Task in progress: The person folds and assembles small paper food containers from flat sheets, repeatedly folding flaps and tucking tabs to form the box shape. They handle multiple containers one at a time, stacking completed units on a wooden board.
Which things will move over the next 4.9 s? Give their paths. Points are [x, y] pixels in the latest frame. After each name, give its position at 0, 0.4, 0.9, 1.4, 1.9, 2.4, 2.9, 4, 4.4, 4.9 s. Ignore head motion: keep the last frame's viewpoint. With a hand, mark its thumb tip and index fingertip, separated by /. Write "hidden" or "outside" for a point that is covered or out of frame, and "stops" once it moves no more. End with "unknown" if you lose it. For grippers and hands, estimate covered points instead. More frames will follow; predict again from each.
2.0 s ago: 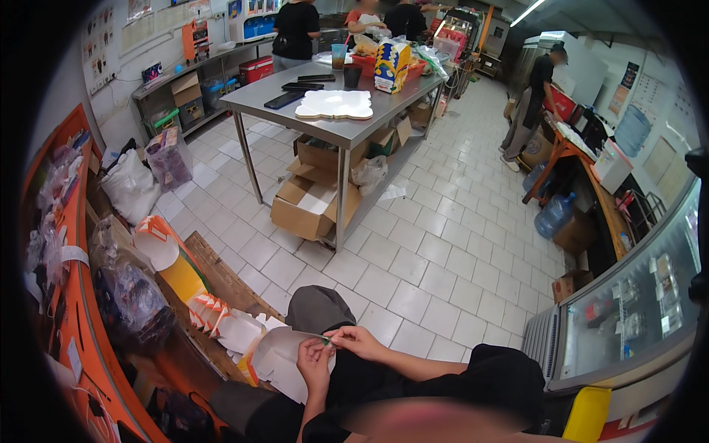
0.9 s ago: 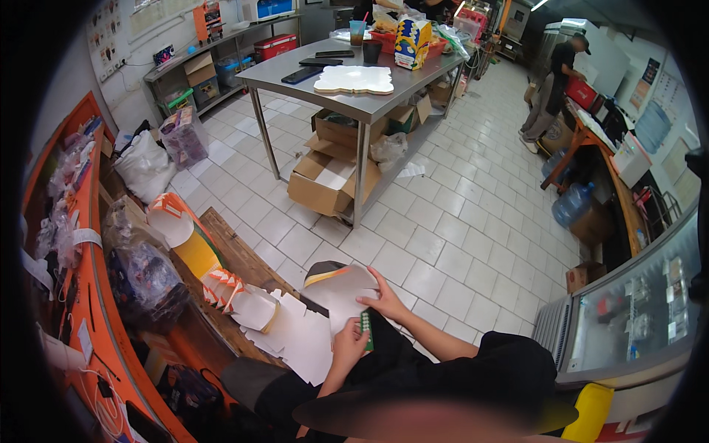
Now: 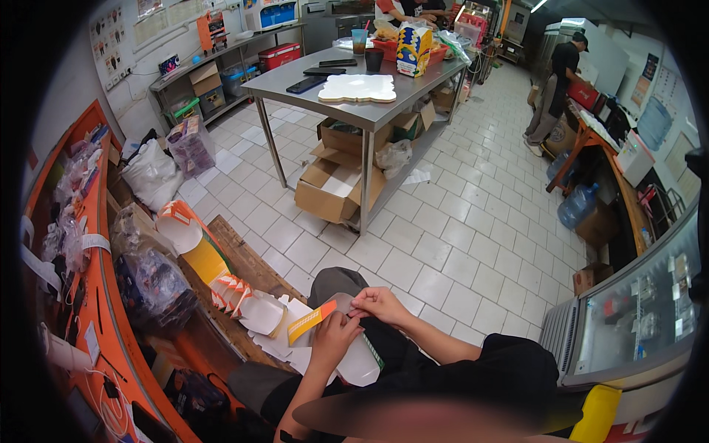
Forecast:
orange, yellow and green paper food box: [336, 330] [335, 325] [344, 326] [328, 309] [341, 274] [340, 313] [335, 315] [312, 310] [303, 308] [345, 287]
left hand: [360, 332]/[355, 325] [353, 315]/[348, 312] [342, 310]/[330, 296] [310, 325]/[302, 298] [313, 291]/[305, 292] [321, 291]/[311, 296] [333, 296]/[316, 299] [329, 300]/[317, 290] [314, 300]/[301, 289] [315, 310]/[322, 307]
right hand: [355, 300]/[353, 304] [358, 293]/[353, 296] [352, 309]/[344, 303] [340, 295]/[323, 283] [352, 304]/[346, 296] [349, 286]/[343, 277] [345, 289]/[336, 286] [342, 298]/[335, 289] [326, 321]/[314, 311] [358, 270]/[346, 272]

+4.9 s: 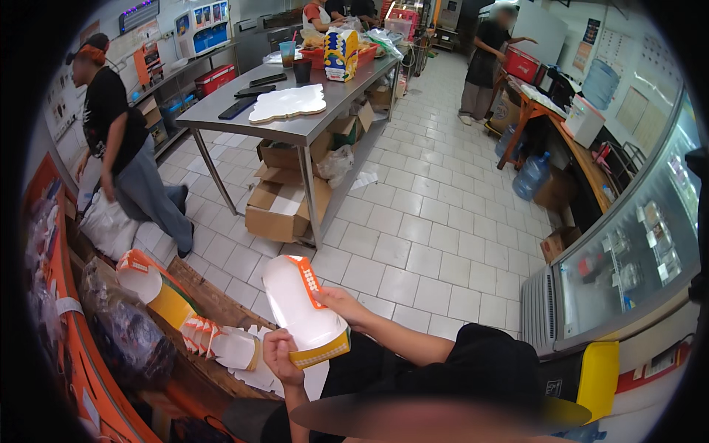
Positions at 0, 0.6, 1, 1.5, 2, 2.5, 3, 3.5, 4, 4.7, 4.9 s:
orange, yellow and green paper food box: [304, 310] [318, 342] [317, 348] [313, 362] [298, 386] [284, 379] [264, 335] [233, 337] [233, 350] stops
left hand: [278, 340]/[284, 335] [271, 315]/[279, 305] [272, 320]/[279, 314] [262, 337]/[274, 334] [255, 368]/[263, 375] [290, 377]/[285, 372] [256, 361]/[241, 352] [252, 355]/[221, 347] [253, 363]/[222, 361] [324, 384]/[295, 374] [336, 391]/[311, 371]
right hand: [314, 291]/[303, 294] [320, 315]/[309, 304] [315, 319]/[304, 316] [307, 335]/[300, 333] [294, 365]/[292, 362] [279, 344]/[277, 344] [273, 324]/[267, 317] [244, 327]/[241, 323] [246, 336]/[244, 333] [282, 339]/[277, 319] [281, 348]/[270, 337]

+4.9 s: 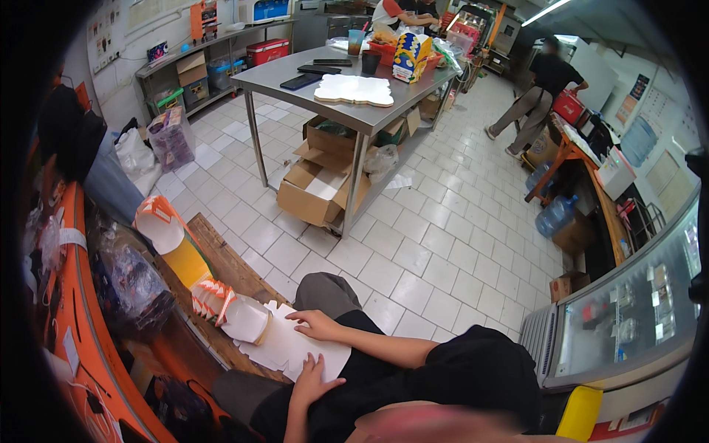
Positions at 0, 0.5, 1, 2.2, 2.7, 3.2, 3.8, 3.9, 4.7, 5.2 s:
orange, yellow and green paper food box: [299, 347] [310, 357] [337, 343] [314, 352] [308, 352] [297, 355] [336, 326] [336, 323] [313, 321] [311, 309]
left hand: [342, 382]/[319, 358] [324, 371]/[322, 372] [378, 369]/[365, 355] [356, 373]/[349, 357] [337, 363]/[333, 361] [293, 337]/[289, 342] [370, 326]/[362, 322] [368, 331]/[368, 326] [376, 322]/[370, 322] [378, 317]/[371, 306]
right hand: [296, 329]/[287, 315] [341, 309]/[341, 307] [381, 342]/[373, 331] [350, 343]/[340, 342] [355, 322]/[345, 322] [335, 364]/[332, 360] [375, 316]/[372, 317] [377, 317]/[374, 316] [381, 316]/[376, 316] [375, 296]/[367, 289]

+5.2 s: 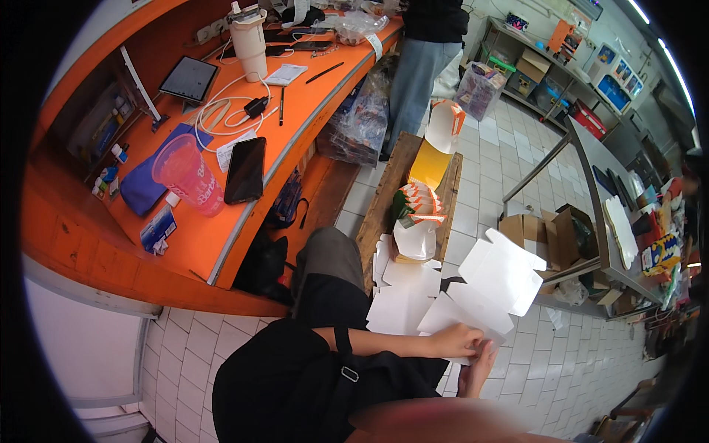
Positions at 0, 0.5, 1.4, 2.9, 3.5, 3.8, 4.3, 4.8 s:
orange, yellow and green paper food box: [485, 296] [469, 287] [474, 262] [510, 301] [480, 319] [481, 307] [476, 306] [495, 315]
left hand: [469, 354]/[477, 344] [480, 320]/[479, 311] [486, 300]/[493, 286] [483, 295]/[485, 289] [490, 306]/[492, 305] [490, 307]/[491, 299] [489, 309]/[496, 293] [488, 341]/[493, 336]
right hand: [490, 343]/[490, 334] [487, 337]/[489, 326] [505, 314]/[502, 304] [489, 324]/[498, 312] [511, 320]/[513, 307] [510, 319]/[507, 304] [504, 322]/[503, 307] [476, 338]/[511, 304]

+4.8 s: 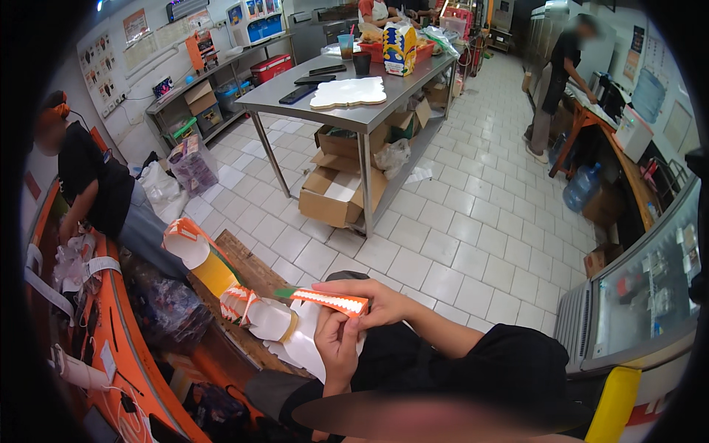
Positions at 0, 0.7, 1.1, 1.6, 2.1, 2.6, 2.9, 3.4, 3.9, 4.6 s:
orange, yellow and green paper food box: [330, 305] [325, 294] [338, 309] [345, 315] [333, 321] [330, 323] [330, 322] [320, 317] [328, 317] [334, 326]
left hand: [354, 319]/[354, 309] [359, 331]/[354, 330] [378, 330]/[371, 328] [389, 340]/[387, 337] [376, 326]/[372, 323] [382, 330]/[373, 321] [374, 331]/[363, 321] [367, 325]/[356, 316] [375, 326]/[372, 321] [377, 328]/[372, 322]
right hand: [349, 327]/[325, 284] [363, 269]/[357, 281] [372, 311]/[372, 321] [379, 315]/[380, 317] [379, 319]/[379, 320] [376, 321]/[377, 324] [377, 318]/[376, 320] [375, 328]/[374, 325] [376, 316]/[375, 319] [380, 326]/[380, 328]

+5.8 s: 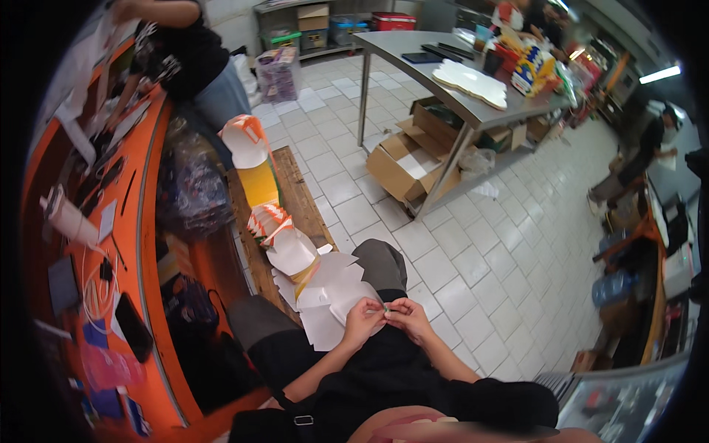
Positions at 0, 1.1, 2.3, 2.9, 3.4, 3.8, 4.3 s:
orange, yellow and green paper food box: [339, 291] [383, 292] [352, 308] [352, 305] [365, 276] [359, 307] [355, 306]
left hand: [382, 311]/[381, 306] [405, 333]/[399, 326] [365, 300]/[365, 294] [372, 296]/[371, 279] [352, 282]/[348, 273] [345, 276]/[340, 272] [364, 289]/[359, 274]
right hand: [389, 313]/[390, 306] [418, 273]/[410, 277] [378, 282]/[372, 285] [382, 304]/[375, 287] [378, 290]/[369, 283] [384, 284]/[384, 278] [373, 288]/[367, 282]

